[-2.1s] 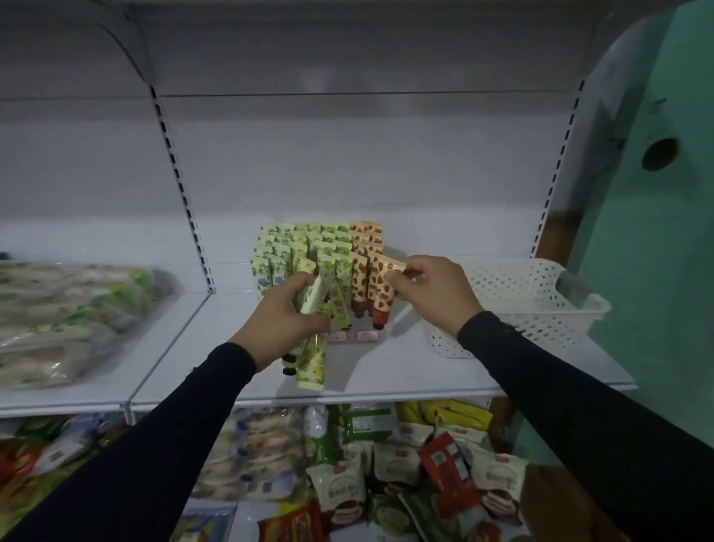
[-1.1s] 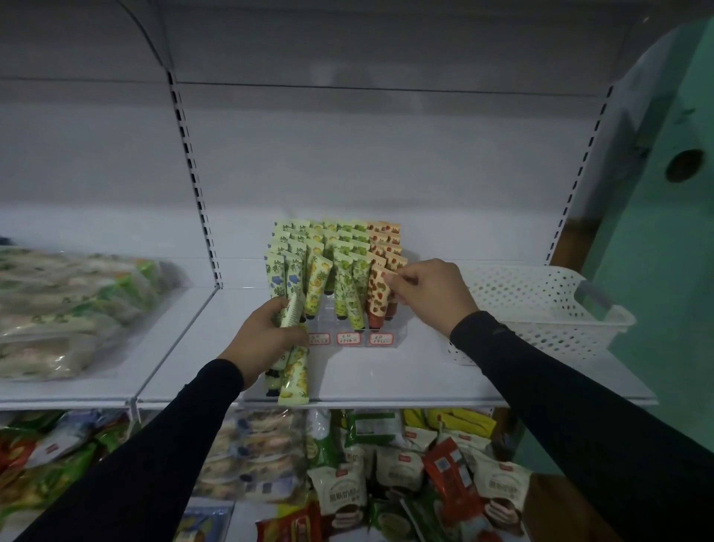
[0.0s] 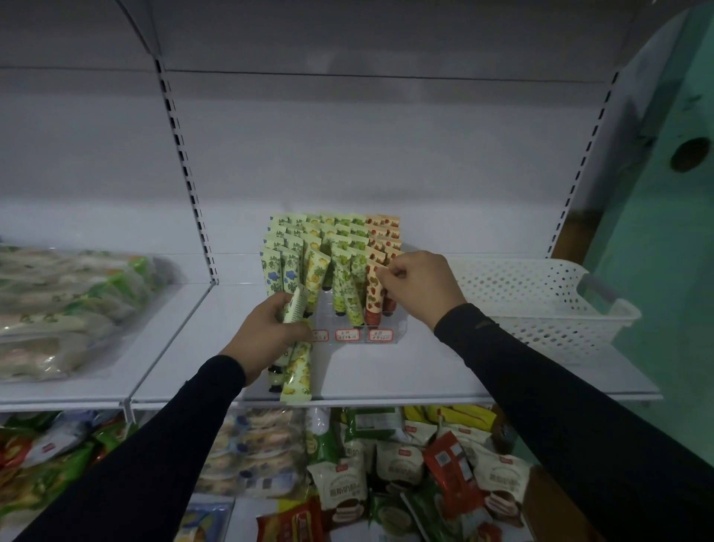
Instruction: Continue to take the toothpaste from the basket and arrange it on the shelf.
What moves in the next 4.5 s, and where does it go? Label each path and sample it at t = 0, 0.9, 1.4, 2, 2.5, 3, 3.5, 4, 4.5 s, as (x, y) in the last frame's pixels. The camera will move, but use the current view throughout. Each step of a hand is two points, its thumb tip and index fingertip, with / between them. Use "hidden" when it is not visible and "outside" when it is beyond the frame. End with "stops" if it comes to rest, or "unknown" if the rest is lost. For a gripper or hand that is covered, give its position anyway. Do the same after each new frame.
right hand: (381, 267)/(393, 289) (385, 268)/(401, 290) (377, 265)/(393, 292) (382, 261)/(406, 285) (376, 261)/(396, 284) (381, 263)/(407, 289) (381, 257)/(406, 280) (378, 260)/(405, 280) (366, 259)/(404, 283)

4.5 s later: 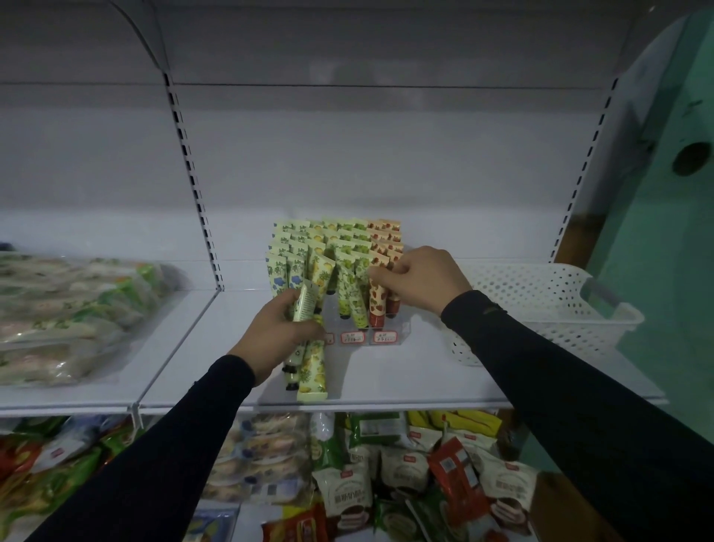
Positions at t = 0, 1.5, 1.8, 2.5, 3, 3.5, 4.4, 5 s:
yellow-green patterned tube: (314, 368) (324, 267) (343, 253) (355, 230) (354, 226) (336, 219) (327, 237) (328, 264)
pale green tube with blue flowers: (302, 313) (245, 328) (254, 276) (305, 229) (310, 245) (298, 249) (292, 254) (289, 253)
left hand: (329, 331)/(324, 309) (265, 331)/(263, 321) (283, 276)/(263, 282) (312, 239)/(315, 221) (317, 257)/(319, 253) (304, 261)/(305, 257) stops
right hand: (369, 265)/(407, 289) (337, 229)/(333, 240) (358, 209)/(355, 234) (372, 188)/(364, 205) (371, 187)/(362, 202) (352, 182)/(353, 208) (333, 199)/(347, 224) (334, 226)/(343, 245)

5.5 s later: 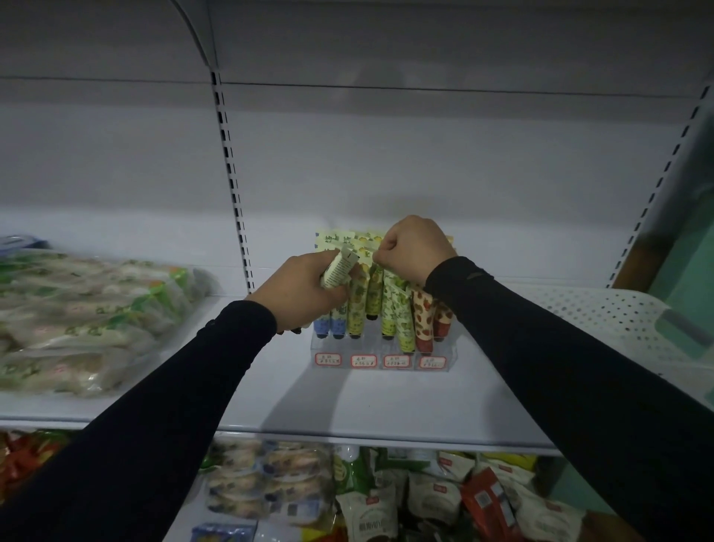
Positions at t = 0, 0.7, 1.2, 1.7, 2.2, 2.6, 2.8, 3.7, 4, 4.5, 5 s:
yellow-green patterned tube: (375, 287) (374, 291) (373, 292) (377, 307) (377, 307) (377, 307) (377, 307) (377, 307) (377, 307) hidden hidden
yellow-green patterned tube: hidden hidden hidden (311, 302) (330, 278) (368, 256) (372, 259) (398, 259) (395, 265) (379, 287) (374, 303)
pale green tube with blue flowers: (337, 270) (335, 272) (334, 271) (306, 253) (302, 259) (305, 268) (329, 271) (340, 256) stops
left hand: (347, 282)/(357, 272) (345, 284)/(357, 272) (344, 284)/(355, 272) (327, 252)/(335, 231) (330, 245)/(334, 212) (342, 257)/(339, 243) (367, 281)/(359, 266) (368, 262)/(335, 263) (377, 260)/(329, 245) (350, 257)/(324, 255) (347, 257)/(324, 256)
right hand: (380, 252)/(396, 267) (378, 255)/(388, 273) (377, 259)/(388, 270) (369, 232)/(378, 256) (331, 287)/(337, 257) (355, 274)/(354, 264) (357, 246)/(363, 269) (420, 218)/(413, 232) (414, 224)/(406, 237) (385, 253)/(387, 269) (377, 267)/(389, 287)

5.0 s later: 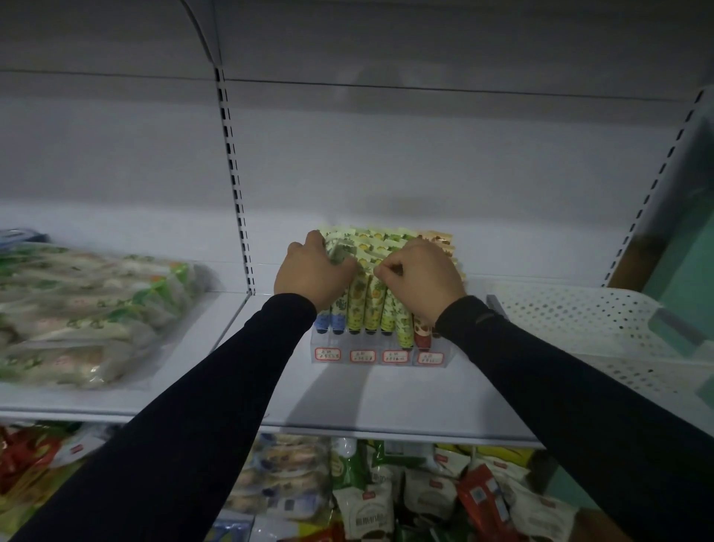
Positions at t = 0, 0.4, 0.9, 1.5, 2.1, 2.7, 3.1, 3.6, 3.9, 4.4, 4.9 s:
pale green tube with blue flowers: (340, 253) (339, 254) (336, 254) (344, 262) (343, 287) (335, 299) (326, 305) (324, 311) stops
left hand: (348, 253)/(325, 252) (351, 254)/(325, 253) (356, 254)/(325, 248) (356, 281)/(349, 239) (346, 316)/(333, 293) (311, 358)/(289, 337) (313, 371)/(292, 351) stops
right hand: (378, 263)/(389, 284) (374, 268)/(386, 279) (373, 266)/(386, 280) (353, 233)/(365, 263) (365, 250)/(364, 267) (347, 258)/(346, 261) (334, 271)/(344, 286) (330, 277)/(348, 297) (320, 275)/(338, 293) (322, 278)/(339, 293) (325, 278)/(350, 295)

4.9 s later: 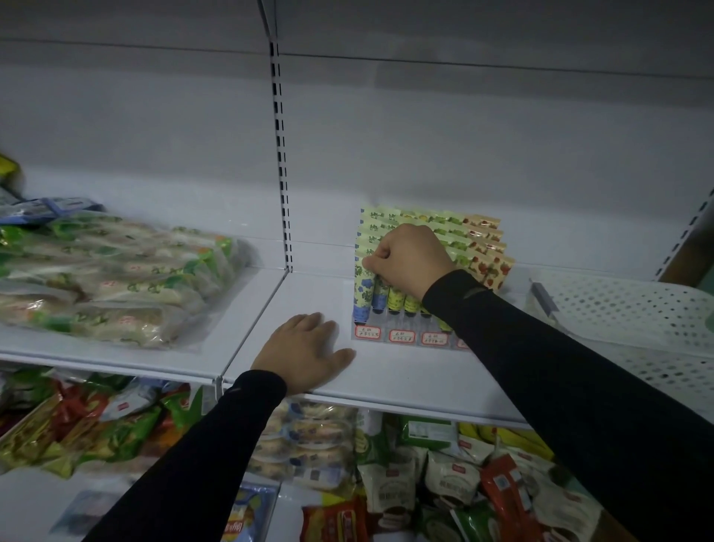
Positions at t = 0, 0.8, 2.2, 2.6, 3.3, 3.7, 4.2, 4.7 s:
yellow-green patterned tube: hidden hidden hidden hidden hidden hidden (641, 346) (695, 329)
pair of orange and green tubes: hidden hidden hidden hidden hidden (608, 353) (611, 346) (621, 309)
left hand: (352, 345)/(330, 329) (353, 346)/(330, 330) (332, 315)/(322, 298) (515, 257)/(501, 233) (631, 365)/(623, 343) (629, 362)/(612, 337) (632, 358)/(623, 343) (636, 319)/(646, 313)
right hand: (370, 257)/(395, 274) (364, 250)/(392, 264) (427, 227)/(426, 231) (591, 269)/(586, 252) (652, 359)/(623, 349) (649, 352)/(618, 335) (651, 362)/(621, 336) (670, 318)/(651, 307)

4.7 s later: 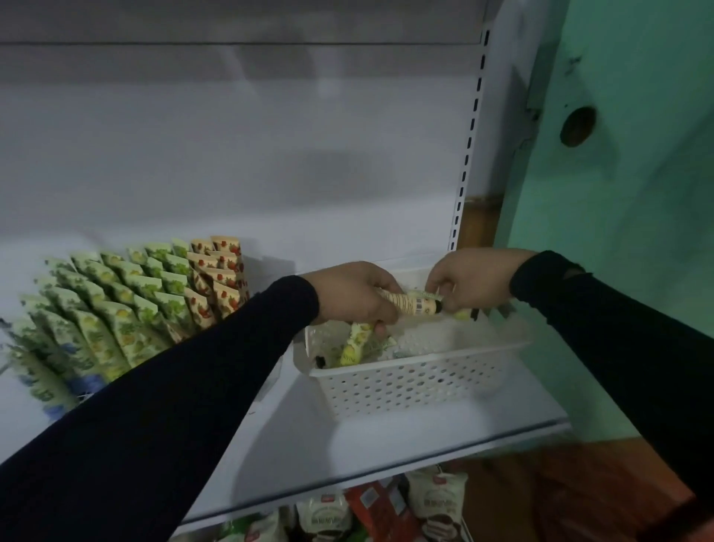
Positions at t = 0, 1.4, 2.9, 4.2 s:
yellow-green patterned tube: (460, 312) (48, 357) (80, 370) (71, 382)
pair of orange and green tubes: (382, 313) outside outside outside
left hand: (394, 322)/(406, 310) outside outside outside
right hand: (435, 307)/(426, 295) (38, 292)/(53, 302) (72, 319)/(105, 339) (87, 325)/(92, 345)

